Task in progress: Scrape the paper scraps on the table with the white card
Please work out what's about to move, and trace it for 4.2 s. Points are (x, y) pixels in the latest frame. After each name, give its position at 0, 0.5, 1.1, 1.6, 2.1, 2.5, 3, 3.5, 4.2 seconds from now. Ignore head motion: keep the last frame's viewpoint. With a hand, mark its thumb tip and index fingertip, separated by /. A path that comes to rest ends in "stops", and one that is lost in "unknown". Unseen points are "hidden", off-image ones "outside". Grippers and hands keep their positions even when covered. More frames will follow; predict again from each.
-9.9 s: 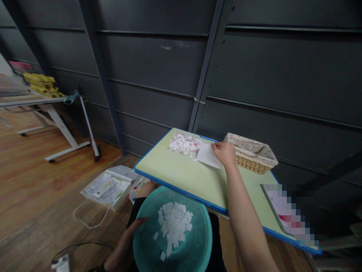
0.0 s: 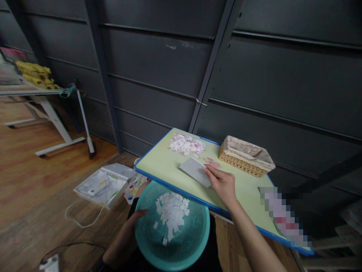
white card: (195, 172) (208, 154) (207, 154) (203, 155) (203, 156) (201, 158) (201, 158) (204, 156) (210, 159)
teal plastic colander: (172, 224) (169, 228) (167, 232) stops
right hand: (206, 170)/(202, 167) (214, 144)/(213, 146) (214, 145)/(212, 148) (211, 146)/(208, 148) (209, 147)/(206, 148) (209, 147)/(206, 149) (207, 148)/(205, 149) (211, 147)/(209, 149) (214, 150)/(212, 152)

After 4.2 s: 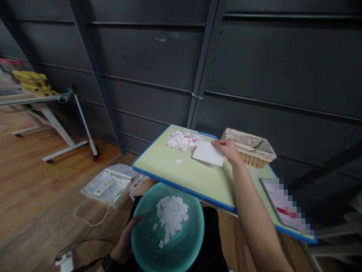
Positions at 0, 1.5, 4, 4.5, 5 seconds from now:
left hand: (147, 218)/(152, 215) (146, 216)/(151, 209) (147, 216)/(150, 207) unknown

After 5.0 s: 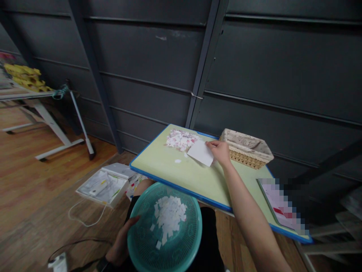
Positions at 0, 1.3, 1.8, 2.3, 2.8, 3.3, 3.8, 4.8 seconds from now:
white card: (201, 153) (194, 159) (198, 156) (190, 160) (193, 159) (187, 158) (193, 155) (197, 160)
left hand: (143, 217)/(146, 206) (141, 209)/(144, 209) stops
right hand: (207, 143)/(205, 144) (196, 148)/(196, 149) (201, 146)/(200, 147) (194, 149)/(193, 149) (195, 149)/(195, 149) (191, 150)/(190, 149) (198, 147)/(199, 148) (201, 153)/(203, 155)

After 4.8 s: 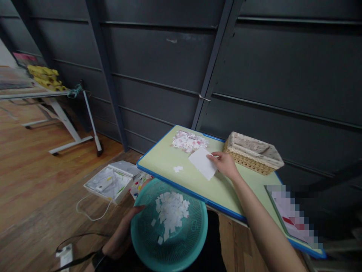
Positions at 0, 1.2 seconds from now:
white card: (203, 162) (189, 170)
right hand: (208, 155)/(209, 157) (195, 161)/(192, 162)

